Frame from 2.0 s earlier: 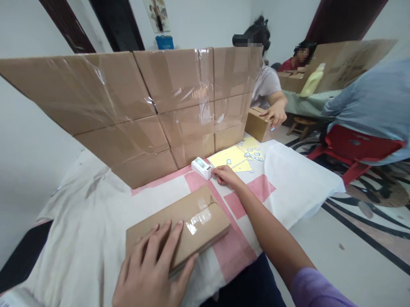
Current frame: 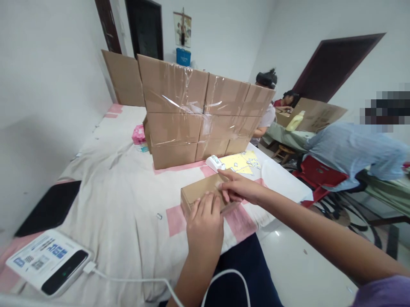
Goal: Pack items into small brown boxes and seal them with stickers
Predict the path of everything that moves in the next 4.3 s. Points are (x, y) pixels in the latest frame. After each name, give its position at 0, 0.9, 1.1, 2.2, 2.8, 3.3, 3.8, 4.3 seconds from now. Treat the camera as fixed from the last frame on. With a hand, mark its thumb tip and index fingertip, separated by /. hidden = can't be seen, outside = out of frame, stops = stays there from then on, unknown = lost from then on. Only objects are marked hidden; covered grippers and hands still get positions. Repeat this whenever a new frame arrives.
small brown cardboard box: (206, 194) (202, 198) (204, 199) (210, 199) (217, 192) stops
left hand: (218, 208)/(220, 195) (199, 211)/(200, 210) (203, 206)/(208, 193) (202, 206)/(208, 195) (200, 205)/(208, 195) (200, 205)/(209, 200) unknown
right hand: (219, 189)/(214, 172) (210, 190)/(212, 173) (210, 192)/(213, 173) (215, 187)/(211, 186) (226, 214)/(215, 200) (264, 182)/(260, 183) (238, 162)/(237, 164) (239, 167)/(240, 168)

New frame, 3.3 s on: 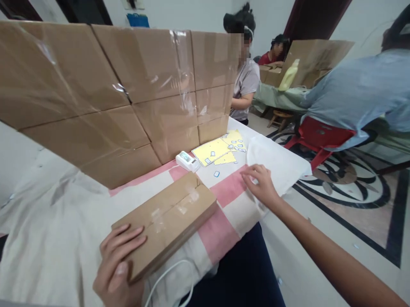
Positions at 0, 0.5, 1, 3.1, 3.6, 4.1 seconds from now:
small brown cardboard box: (167, 222) (168, 219) (170, 217) hidden hidden (147, 230)
yellow sticker sheet: (225, 158) (225, 158) (221, 160) (227, 192) (218, 193) (224, 190)
right hand: (243, 176)/(239, 176) (216, 152)/(215, 153) (213, 161)/(215, 161) (225, 204)/(218, 188) (227, 199)/(220, 184) (228, 194)/(226, 179)

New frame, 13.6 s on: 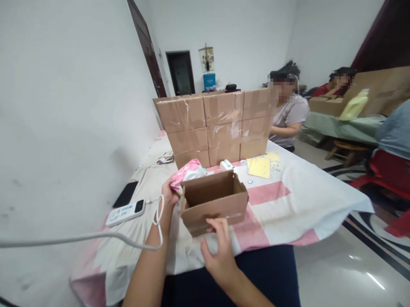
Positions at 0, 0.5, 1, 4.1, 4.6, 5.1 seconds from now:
small brown cardboard box: (215, 203) (214, 211) (214, 211) hidden (219, 218) (218, 217)
pink and white soft packet: hidden (174, 163) (187, 178) hidden hidden hidden
right hand: (207, 239)/(206, 221) (197, 172)/(173, 165) (211, 180)/(191, 174) unknown

